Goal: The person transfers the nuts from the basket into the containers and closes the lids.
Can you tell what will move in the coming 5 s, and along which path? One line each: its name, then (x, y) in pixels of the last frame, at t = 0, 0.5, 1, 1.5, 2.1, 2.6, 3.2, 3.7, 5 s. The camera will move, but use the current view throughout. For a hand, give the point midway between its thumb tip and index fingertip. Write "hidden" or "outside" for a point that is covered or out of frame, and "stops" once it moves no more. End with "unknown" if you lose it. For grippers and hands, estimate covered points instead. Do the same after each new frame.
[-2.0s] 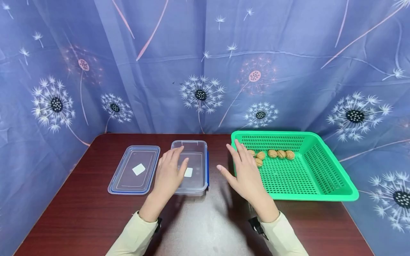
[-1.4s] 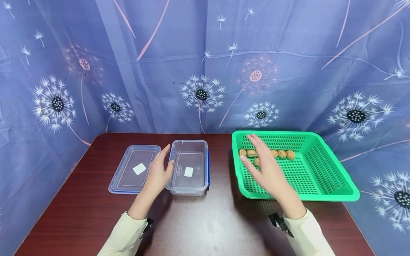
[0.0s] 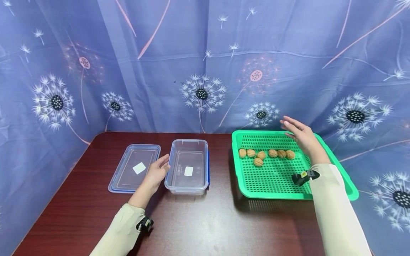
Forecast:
brown walnut: (290, 154) (290, 154) (290, 154) (290, 155) (289, 149) (285, 140) (275, 128) (259, 121) (206, 132)
right hand: (286, 120) (290, 132) (293, 148) (293, 152) (292, 147) (289, 138) (279, 126) (263, 119) (211, 131)

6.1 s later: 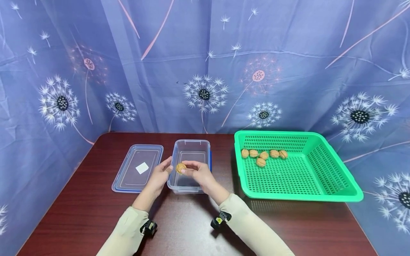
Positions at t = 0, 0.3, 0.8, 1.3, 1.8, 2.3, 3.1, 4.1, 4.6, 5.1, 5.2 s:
brown walnut: (181, 169) (179, 170) (178, 176) (177, 183) stops
right hand: (184, 166) (181, 170) (179, 176) (180, 179) (179, 173) (179, 163) (212, 128) (275, 122) (282, 134) (287, 145) (287, 146)

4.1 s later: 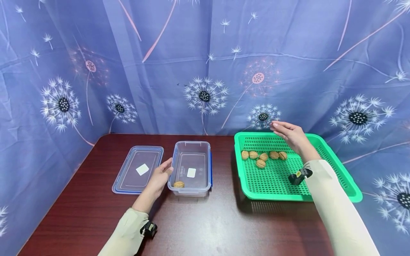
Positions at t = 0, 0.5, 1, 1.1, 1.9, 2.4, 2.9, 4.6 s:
brown walnut: (283, 156) (283, 156) (283, 156) (283, 156) (282, 156) (280, 153) (275, 147) (234, 131)
right hand: (274, 123) (281, 136) (286, 146) (287, 147) (285, 154) (283, 151) (279, 145) (237, 130)

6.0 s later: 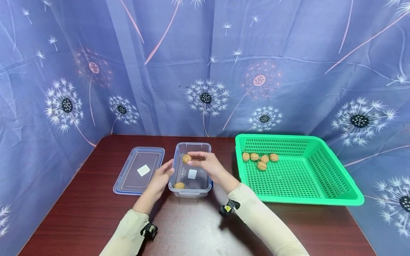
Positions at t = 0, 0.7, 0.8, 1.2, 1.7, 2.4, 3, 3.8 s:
brown walnut: (186, 159) (181, 173) (180, 173) (180, 176) stops
right hand: (190, 158) (183, 172) (182, 173) (182, 176) (182, 176) (183, 156) (193, 134) (225, 119)

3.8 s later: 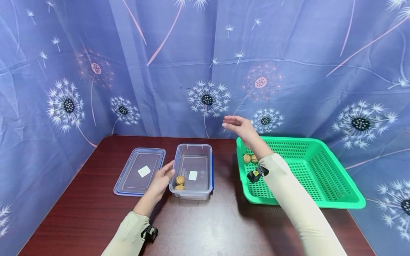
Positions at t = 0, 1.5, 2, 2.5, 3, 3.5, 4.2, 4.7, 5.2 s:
brown walnut: (275, 160) (275, 160) (275, 160) (275, 160) (275, 163) (274, 157) (271, 147) (263, 140) (250, 135)
right hand: (226, 121) (272, 136) (276, 150) (277, 157) (277, 160) (278, 155) (275, 145) (267, 138) (254, 132)

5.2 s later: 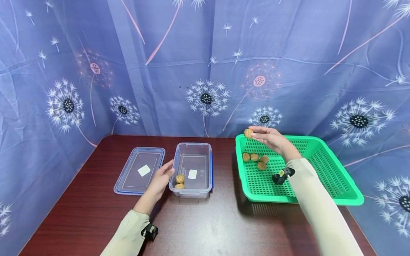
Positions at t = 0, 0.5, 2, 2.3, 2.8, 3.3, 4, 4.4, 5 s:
brown walnut: (249, 133) (235, 132) (194, 145) (188, 152) (184, 161) (182, 165) (181, 170) stops
right hand: (253, 131) (239, 129) (197, 143) (191, 150) (187, 160) (184, 164) (183, 168) (184, 165) (185, 156)

